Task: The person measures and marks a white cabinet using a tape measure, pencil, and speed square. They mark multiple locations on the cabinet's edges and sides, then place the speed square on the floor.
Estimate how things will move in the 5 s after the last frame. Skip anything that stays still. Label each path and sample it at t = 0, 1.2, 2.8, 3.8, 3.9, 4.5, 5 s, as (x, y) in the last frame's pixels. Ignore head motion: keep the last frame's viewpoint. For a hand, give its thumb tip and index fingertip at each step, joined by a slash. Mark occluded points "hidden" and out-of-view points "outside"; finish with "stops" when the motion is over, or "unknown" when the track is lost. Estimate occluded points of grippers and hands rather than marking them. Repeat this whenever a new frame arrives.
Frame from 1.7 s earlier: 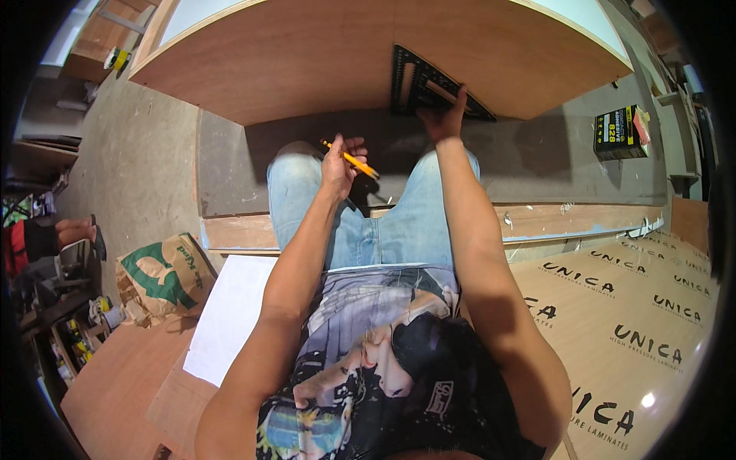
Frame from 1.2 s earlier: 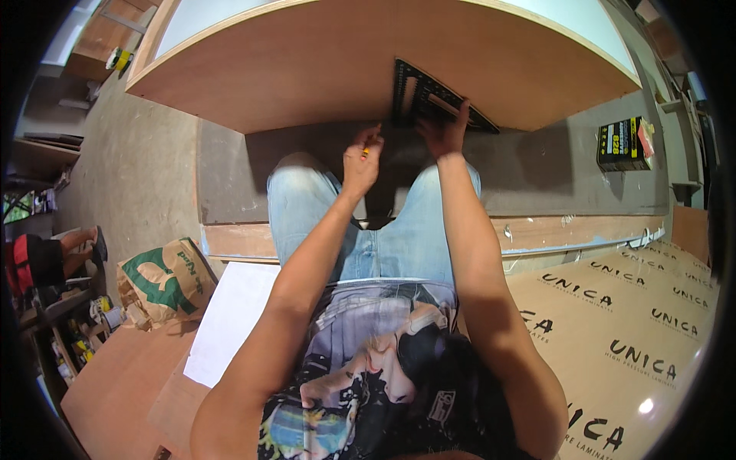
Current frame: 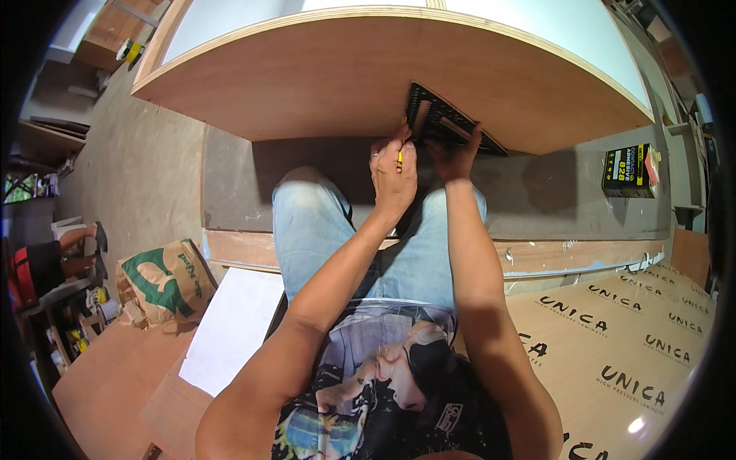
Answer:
black triangular speed square: (442, 120) (386, 204) (192, 210) hidden hidden hidden hidden
yellow pencil: (400, 158) (320, 220) (202, 229) hidden hidden hidden hidden
left hand: (408, 144)/(405, 125) (310, 196)/(348, 205) (218, 217)/(202, 221) unknown
right hand: (481, 127)/(450, 115) (441, 199)/(419, 166) (526, 80)/(520, 45) (114, 347)/(120, 340) (106, 343)/(112, 337) (60, 150)/(69, 154) (47, 118)/(56, 122)

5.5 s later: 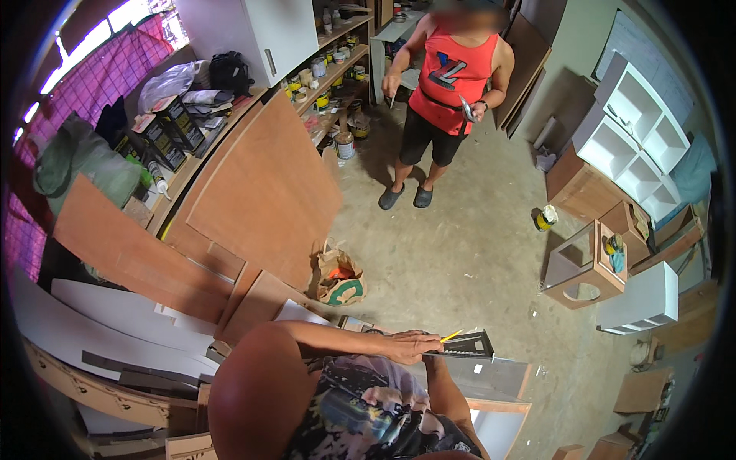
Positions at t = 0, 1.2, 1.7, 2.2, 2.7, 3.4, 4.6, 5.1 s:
black triangular speed square: (467, 346) (467, 336) (436, 313) (420, 297) (554, 285) (598, 311) outside outside
yellow pencil: (450, 337) (450, 327) (421, 308) (486, 288) (540, 268) (598, 295) (579, 453) outside
left hand: (417, 355)/(440, 352) (422, 351)/(443, 344) (405, 324)/(418, 317) (402, 296)/(406, 292) (528, 268)/(537, 272) (595, 283)/(595, 295) (579, 451)/(574, 453) outside
right hand: (428, 336)/(427, 333) (438, 336)/(437, 334) (429, 382)/(433, 383) (431, 392)/(420, 388) (528, 389)/(521, 392) (581, 323)/(576, 326) outside outside

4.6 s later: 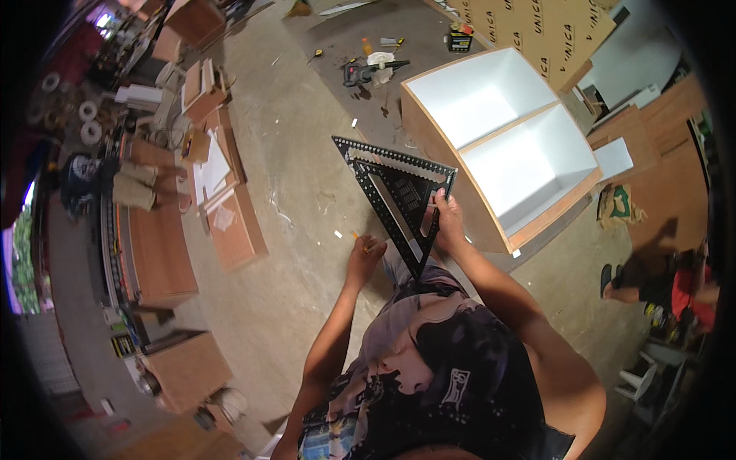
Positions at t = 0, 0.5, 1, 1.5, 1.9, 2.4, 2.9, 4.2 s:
black triangular speed square: (405, 193) (359, 120) (358, 100) (378, 98) (386, 99) stops
yellow pencil: (361, 242) (353, 175) (349, 136) (346, 112) (356, 112) (383, 117) (425, 126) (468, 120)
left hand: (380, 243)/(371, 238) (324, 161)/(321, 172) (329, 122)/(323, 126) (353, 114)/(349, 119) (364, 113)/(359, 118) (358, 124)/(357, 125) (419, 137)/(429, 132) (471, 124)/(470, 131)
right hand: (440, 190)/(434, 200) (376, 142)/(371, 148) (377, 171)/(384, 183) (346, 196)/(369, 200) (344, 193)/(363, 199) (345, 194)/(364, 199) (432, 202)/(438, 208) (497, 197)/(491, 203)

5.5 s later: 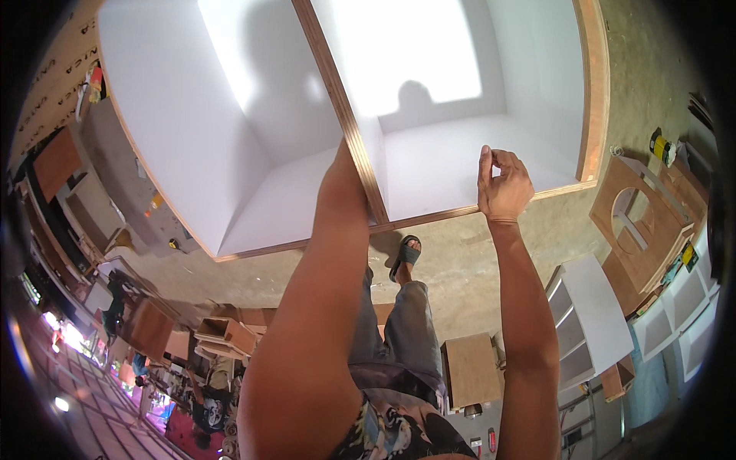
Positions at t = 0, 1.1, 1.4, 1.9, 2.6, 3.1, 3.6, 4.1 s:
yellow pencil: hidden (338, 113) (340, 113) (325, 135) (362, 338) (308, 344) (263, 337) (228, 329)
left hand: (350, 107)/(357, 111) (368, 112)/(328, 83) (363, 114)/(333, 82) (352, 117)/(318, 107) (365, 335)/(358, 329) (304, 344)/(303, 334) (265, 349)/(271, 341) (228, 330)/(226, 321)
right hand: (487, 148)/(489, 158) (486, 147)/(488, 155) (486, 146)/(488, 154) (489, 143)/(491, 151) (471, 131)/(492, 114) (362, 281)/(379, 271) (236, 299)/(241, 277) (184, 257)/(187, 247)

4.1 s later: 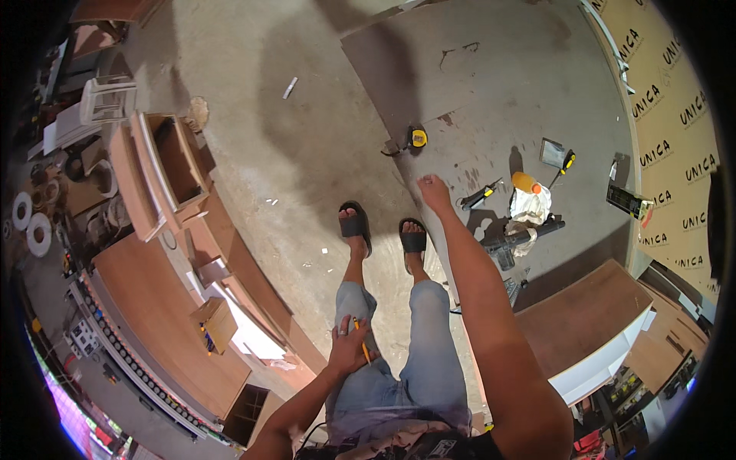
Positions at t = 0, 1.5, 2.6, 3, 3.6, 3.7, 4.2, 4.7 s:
yellow pencil: (362, 342) hidden outside (511, 438) (539, 397) (537, 395) (538, 396) (543, 397)
yellow and black tape measure: (417, 138) (501, 436) outside (504, 452) (531, 415) stops
right hand: (415, 179)/(425, 180) (498, 428)/(502, 421) outside/(492, 459) (500, 455)/(512, 439) (529, 412)/(530, 408) stops

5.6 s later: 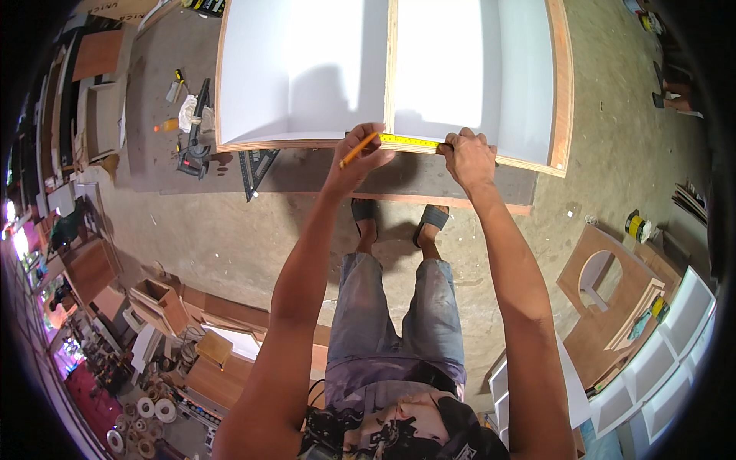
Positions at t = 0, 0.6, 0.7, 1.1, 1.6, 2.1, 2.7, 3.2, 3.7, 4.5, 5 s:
black triangular speed square: (255, 168) (255, 168) (255, 168) (255, 168) (255, 168) (255, 168) (255, 168) (255, 168) (255, 168) (235, 146) (188, 239)
yellow pencil: (359, 148) (374, 161) (375, 162) (377, 161) (378, 161) (318, 173) (327, 239) (374, 270) (327, 212) (271, 225) (219, 239)
yellow and black tape measure: (446, 148) (446, 143) (446, 144) (445, 144) (445, 143) (446, 143) (426, 236) (391, 255) (320, 201) (296, 161) (296, 161)
left hand: (377, 143)/(384, 129) (393, 148)/(389, 145) (393, 147)/(389, 145) (394, 147)/(390, 145) (394, 146)/(391, 145) (329, 141)/(343, 139) (340, 217)/(345, 210) (395, 264)/(380, 251) (332, 210)/(321, 203) (272, 164)/(268, 160) (220, 219)/(221, 229)
right hand: (444, 147)/(450, 146) (445, 144)/(451, 141) (445, 144)/(450, 141) (445, 144)/(451, 141) (444, 143)/(451, 141) (443, 143)/(449, 140) (422, 232)/(424, 228) (392, 228)/(395, 228) (310, 180)/(316, 156) (285, 135)/(310, 102) (266, 165)/(270, 128)

